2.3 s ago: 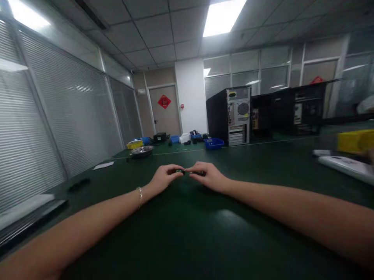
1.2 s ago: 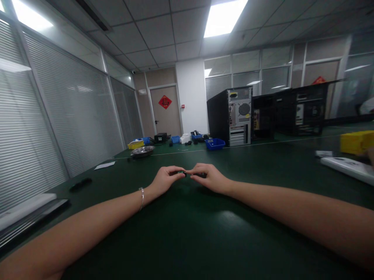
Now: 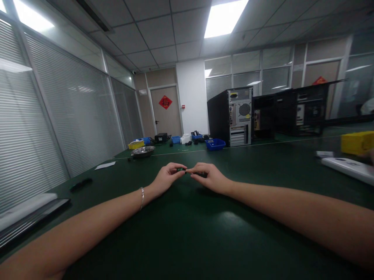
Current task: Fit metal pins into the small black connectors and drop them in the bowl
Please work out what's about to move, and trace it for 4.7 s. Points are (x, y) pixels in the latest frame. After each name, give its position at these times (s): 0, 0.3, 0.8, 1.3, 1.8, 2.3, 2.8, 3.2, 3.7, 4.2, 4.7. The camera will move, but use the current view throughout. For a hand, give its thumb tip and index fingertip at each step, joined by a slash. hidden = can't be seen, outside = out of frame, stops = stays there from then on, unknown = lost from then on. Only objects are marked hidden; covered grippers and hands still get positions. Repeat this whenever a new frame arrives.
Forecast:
small black connector: (182, 170) (184, 171) (183, 172) (184, 171) (185, 172) (184, 173) (180, 169) (175, 170) (180, 171) (184, 171) (184, 172)

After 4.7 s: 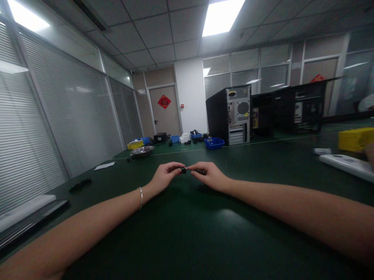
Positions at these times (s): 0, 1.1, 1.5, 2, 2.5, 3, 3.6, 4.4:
small black connector: (183, 170) (180, 182) (184, 184) (182, 174) (184, 171) (184, 172) (184, 172) (185, 184)
left hand: (182, 170)/(186, 167) (183, 177)/(187, 180) (185, 180)/(190, 179) (185, 179)/(188, 173) (182, 171)/(185, 168) (183, 173)/(186, 168) (184, 172)/(186, 168) (186, 178)/(190, 175)

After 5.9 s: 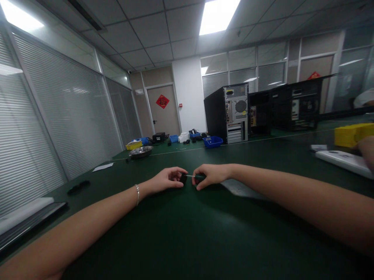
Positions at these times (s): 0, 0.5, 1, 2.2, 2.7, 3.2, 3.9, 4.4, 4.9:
small dark-handled screwdriver: (198, 177) (198, 177) (198, 176) (198, 176) (198, 176) (195, 170) (195, 171) (196, 170) (194, 173)
small black connector: (183, 180) (183, 179) (183, 179) (184, 179) (184, 179) (185, 178) (185, 174) (162, 154) (114, 156)
tiny green insert with metal pins: (195, 186) (195, 186) (194, 183) (194, 184) (196, 184) (188, 173) (187, 172) hidden hidden
left hand: (182, 186)/(187, 174) (183, 187)/(187, 174) (182, 187)/(187, 174) (183, 187)/(187, 174) (183, 186)/(187, 175) (187, 186)/(189, 173) (187, 181)/(188, 170) (162, 153)/(166, 153) (119, 149)/(120, 157)
right hand: (200, 191)/(194, 186) (201, 191)/(194, 186) (200, 190)/(192, 181) (200, 187)/(192, 182) (199, 188)/(194, 181) (190, 179)/(187, 170) (189, 177)/(188, 170) (191, 175)/(187, 165) (191, 178)/(186, 174)

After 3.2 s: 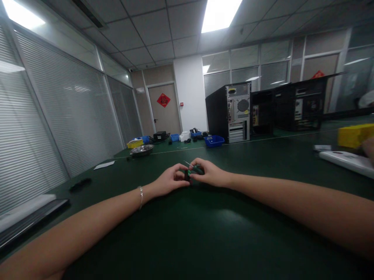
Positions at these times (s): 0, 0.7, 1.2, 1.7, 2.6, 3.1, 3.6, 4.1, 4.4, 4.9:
small black connector: (187, 177) (187, 173) (164, 152) (115, 154) hidden hidden hidden hidden hidden hidden
left hand: (189, 185)/(190, 172) (189, 180)/(190, 169) (164, 151)/(167, 151) (120, 147)/(121, 155) (181, 173)/(185, 169) (183, 174)/(186, 169) (182, 173)/(186, 168) (182, 173)/(187, 168) (182, 173)/(186, 168) (184, 176)/(188, 172)

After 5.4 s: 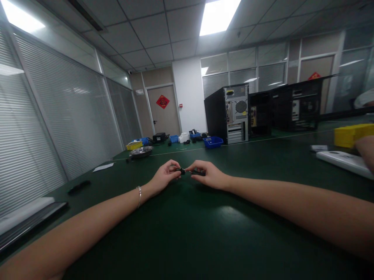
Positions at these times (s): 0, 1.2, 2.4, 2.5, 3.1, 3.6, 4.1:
small black connector: (182, 171) (180, 171) (182, 172) (182, 172) (180, 170) (180, 179) (181, 181)
left hand: (181, 173)/(180, 168) (181, 172)/(182, 166) (181, 172)/(182, 168) (181, 173)/(182, 169) (180, 170)/(181, 167) (185, 182)/(188, 177) (187, 190)/(190, 173)

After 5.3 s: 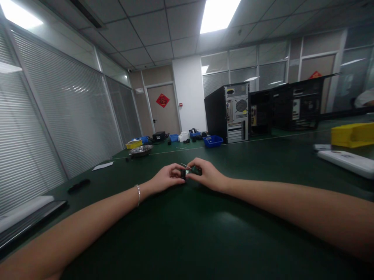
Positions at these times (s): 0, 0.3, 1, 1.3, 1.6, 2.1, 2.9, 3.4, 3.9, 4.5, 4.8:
small dark-handled screwdriver: (194, 170) (194, 170) (192, 174) (192, 173) (192, 176) (192, 177) (196, 170) (195, 172) (195, 171) stops
small black connector: (183, 175) (184, 174) (183, 175) (170, 158) (124, 151) (109, 157) hidden hidden hidden hidden hidden
left hand: (184, 183)/(187, 171) (187, 184)/(189, 171) (186, 178)/(189, 172) (167, 156)/(169, 154) (122, 151)/(127, 152) (108, 155)/(111, 157) (182, 175)/(184, 171) (183, 174)/(186, 172) (183, 171)/(186, 170) (180, 168)/(179, 163) (177, 166)/(178, 160)
right hand: (188, 177)/(187, 170) (187, 178)/(187, 171) (187, 181)/(186, 173) (189, 179)/(185, 168) (189, 182)/(185, 175) (189, 183)/(186, 179) (191, 175)/(186, 168) (192, 177)/(186, 171) (191, 176)/(184, 168) stops

